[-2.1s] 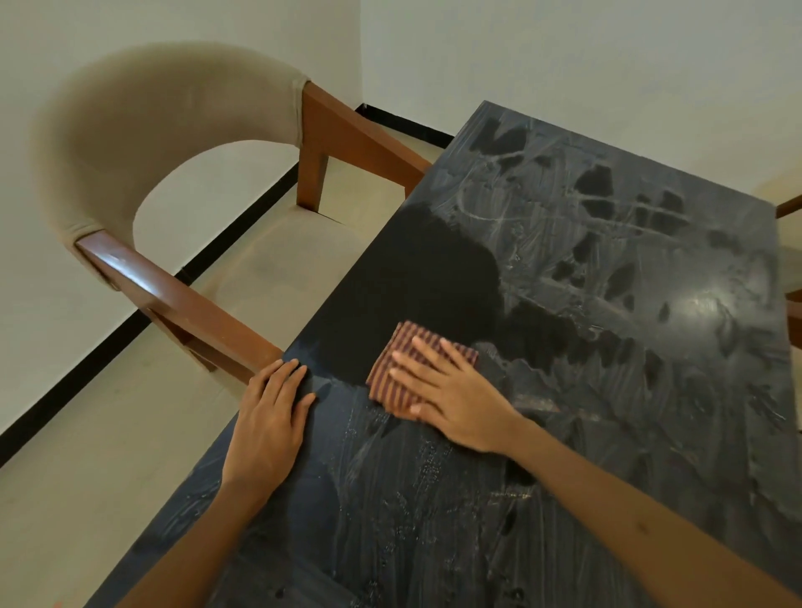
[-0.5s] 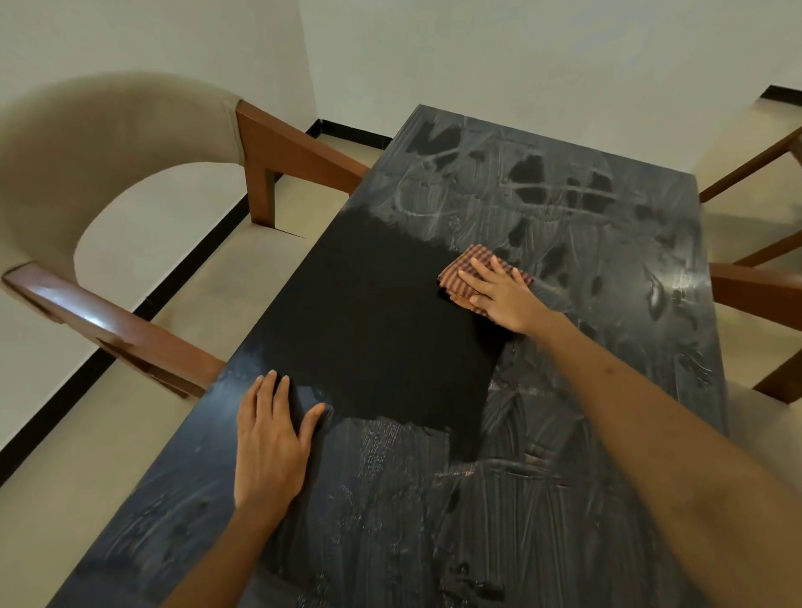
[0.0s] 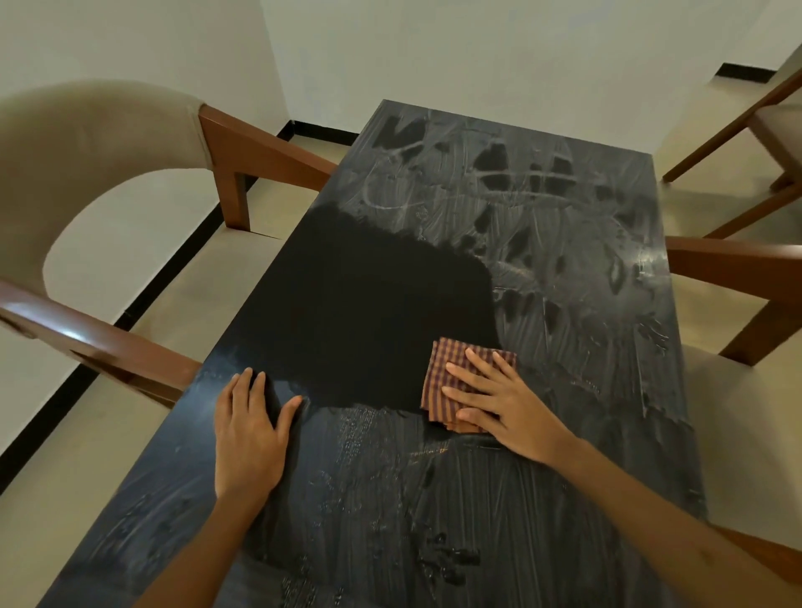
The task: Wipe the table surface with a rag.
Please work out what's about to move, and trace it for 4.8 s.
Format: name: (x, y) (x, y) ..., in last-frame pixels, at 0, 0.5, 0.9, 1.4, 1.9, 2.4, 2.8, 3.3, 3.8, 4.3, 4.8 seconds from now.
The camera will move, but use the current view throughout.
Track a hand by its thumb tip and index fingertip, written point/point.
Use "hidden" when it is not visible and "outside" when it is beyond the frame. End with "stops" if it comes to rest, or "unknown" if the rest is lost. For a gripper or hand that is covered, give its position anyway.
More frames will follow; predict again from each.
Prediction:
red checkered rag: (466, 385) (498, 278) (511, 401) (525, 382) (547, 300) (574, 400) (592, 303) (619, 428) (636, 315) (639, 333) (654, 433)
left hand: (292, 398)/(256, 377) (293, 399)/(260, 377) (293, 401)/(264, 383) (439, 415)/(416, 388) (440, 414)/(419, 383) (441, 415)/(419, 384) (439, 414)/(419, 382) (443, 423)/(420, 431) (443, 422)/(420, 430) (448, 420)/(422, 430) (558, 430)/(546, 428)
right hand: (459, 409)/(441, 387) (482, 286)/(475, 271) (502, 420)/(486, 394) (501, 402)/(502, 370) (522, 308)/(525, 284) (551, 421)/(544, 384) (567, 308)/(569, 287) (597, 448)/(587, 404) (608, 313)/(610, 297) (611, 330)/(613, 312) (620, 435)/(626, 399)

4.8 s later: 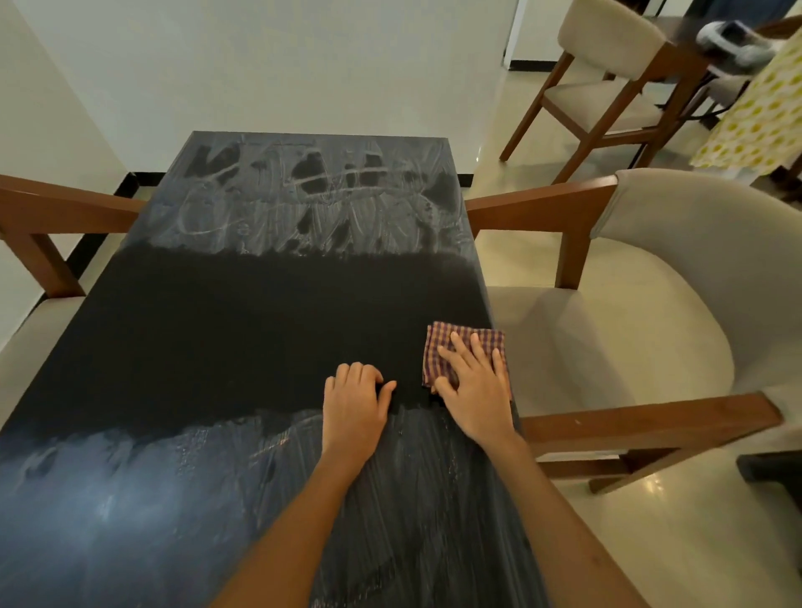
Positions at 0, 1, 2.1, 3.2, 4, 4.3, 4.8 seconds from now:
red checkered rag: (465, 360) (467, 327) (402, 419) (395, 496) (473, 429) (494, 540) (482, 369)
left hand: (388, 385)/(378, 388) (386, 382)/(375, 389) (315, 488)/(301, 446) (311, 485)/(299, 446) (326, 468)/(308, 445) stops
right hand: (438, 371)/(441, 340) (438, 334)/(444, 310) (364, 431)/(372, 391) (351, 526)/(357, 468) (436, 439)/(444, 401) (458, 573)/(458, 500) (449, 375)/(453, 348)

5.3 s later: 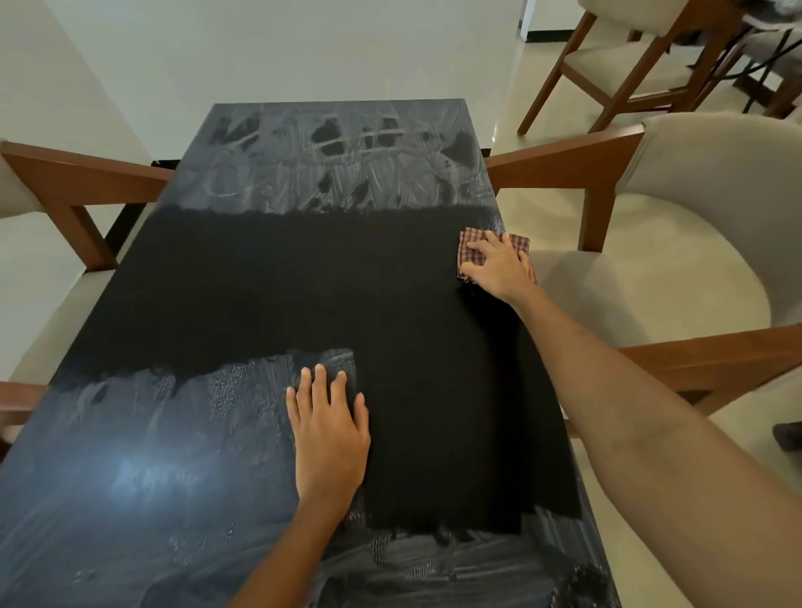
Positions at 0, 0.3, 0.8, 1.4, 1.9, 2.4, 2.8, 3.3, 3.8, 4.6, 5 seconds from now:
red checkered rag: (494, 257) (497, 269) (537, 428) (372, 452) (348, 367) (306, 484) (291, 348) (247, 516) (226, 352) (149, 420) (133, 394)
left hand: (353, 394)/(336, 381) (354, 399)/(336, 381) (347, 397)/(322, 372) (210, 477)/(207, 452) (201, 476)/(198, 450) (197, 477)/(196, 450) (203, 474)/(193, 442) (140, 491)/(160, 451) (105, 493)/(110, 458) (27, 527)/(42, 494) outside/(32, 493)
right hand: (462, 264)/(469, 245) (465, 276)/(472, 256) (494, 440)/(503, 398) (324, 478)/(335, 420) (309, 379)/(317, 343) (256, 525)/(269, 456) (249, 363)/(263, 327) (195, 575)/(214, 511) (181, 373)/(193, 335) (94, 449)/(114, 395) (78, 419)/(97, 370)

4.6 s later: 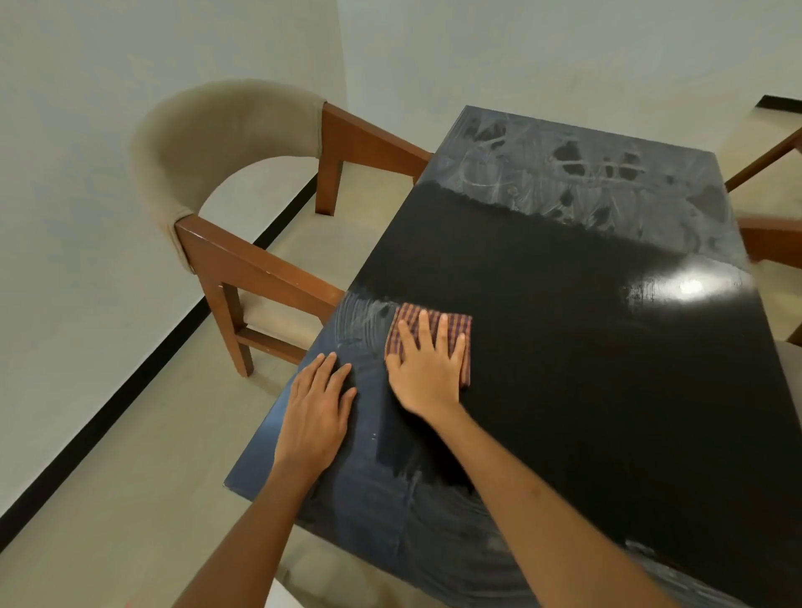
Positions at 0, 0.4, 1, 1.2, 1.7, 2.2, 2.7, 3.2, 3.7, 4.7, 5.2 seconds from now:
red checkered rag: (429, 345) (416, 320) (374, 350) (384, 298) (332, 379) (357, 309) (332, 356) (269, 472) (383, 533) (475, 498) (619, 554)
left hand: (352, 386)/(344, 367) (336, 386)/(340, 364) (291, 405)/(296, 389) (291, 405)/(297, 387) (289, 405)/(287, 386) (278, 399)/(286, 388) (247, 405)/(262, 387) (186, 469)/(199, 443) (265, 464)/(277, 435) (352, 462)/(376, 435) (450, 466)/(479, 444)
right hand: (392, 350)/(405, 316) (381, 323)/(393, 292) (342, 359)/(344, 323) (355, 302)/(359, 277) (300, 411)/(293, 375) (332, 323)/(327, 297) (306, 378)/(294, 342) (237, 522)/(223, 489) (382, 586)/(346, 548) (437, 522)/(443, 476) (563, 542)/(585, 505)

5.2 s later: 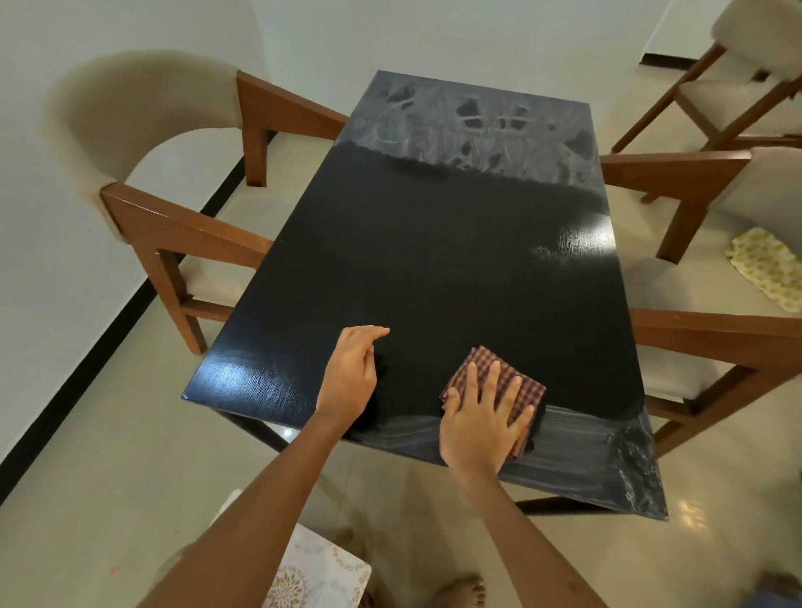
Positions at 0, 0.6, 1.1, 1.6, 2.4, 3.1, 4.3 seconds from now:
red checkered rag: (494, 395) (416, 423) (553, 455) (605, 426) (646, 480) (560, 477) (665, 380)
left hand: (363, 348)/(384, 329) (389, 353)/(410, 338) (527, 384)/(517, 361) (553, 374)/(534, 346) (576, 388)/(569, 357) (537, 367)/(532, 337) (648, 334)/(642, 295)
right hand: (455, 394)/(472, 370) (379, 471)/(382, 413) (513, 466)/(519, 432) (566, 420)/(579, 395) (616, 465)/(651, 447) (518, 462)/(572, 462) (680, 364)/(674, 366)

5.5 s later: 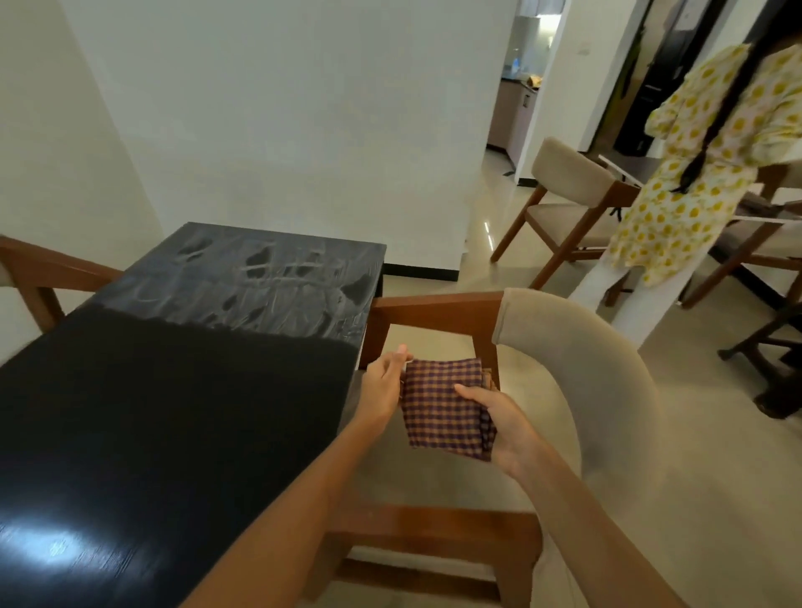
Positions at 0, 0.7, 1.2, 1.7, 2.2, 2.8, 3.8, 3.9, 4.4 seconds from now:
red checkered rag: (446, 406) (453, 310) (474, 291) (479, 251) (452, 226) (359, 214) (220, 228) (210, 230) (151, 252)
left hand: (402, 348)/(415, 360) (409, 282)/(419, 291) (421, 281)/(424, 291) (432, 242)/(429, 252) (418, 219)/(410, 229) (326, 216)/(330, 223) (217, 260)/(207, 272) (213, 267)/(205, 278) (198, 285)/(195, 302)
right hand: (451, 389)/(452, 386) (456, 294)/(452, 297) (478, 279)/(472, 280) (480, 241)/(476, 244) (451, 219)/(446, 222) (357, 206)/(351, 213) (213, 221)/(208, 231) (202, 224)/(198, 233) (143, 247)/(137, 256)

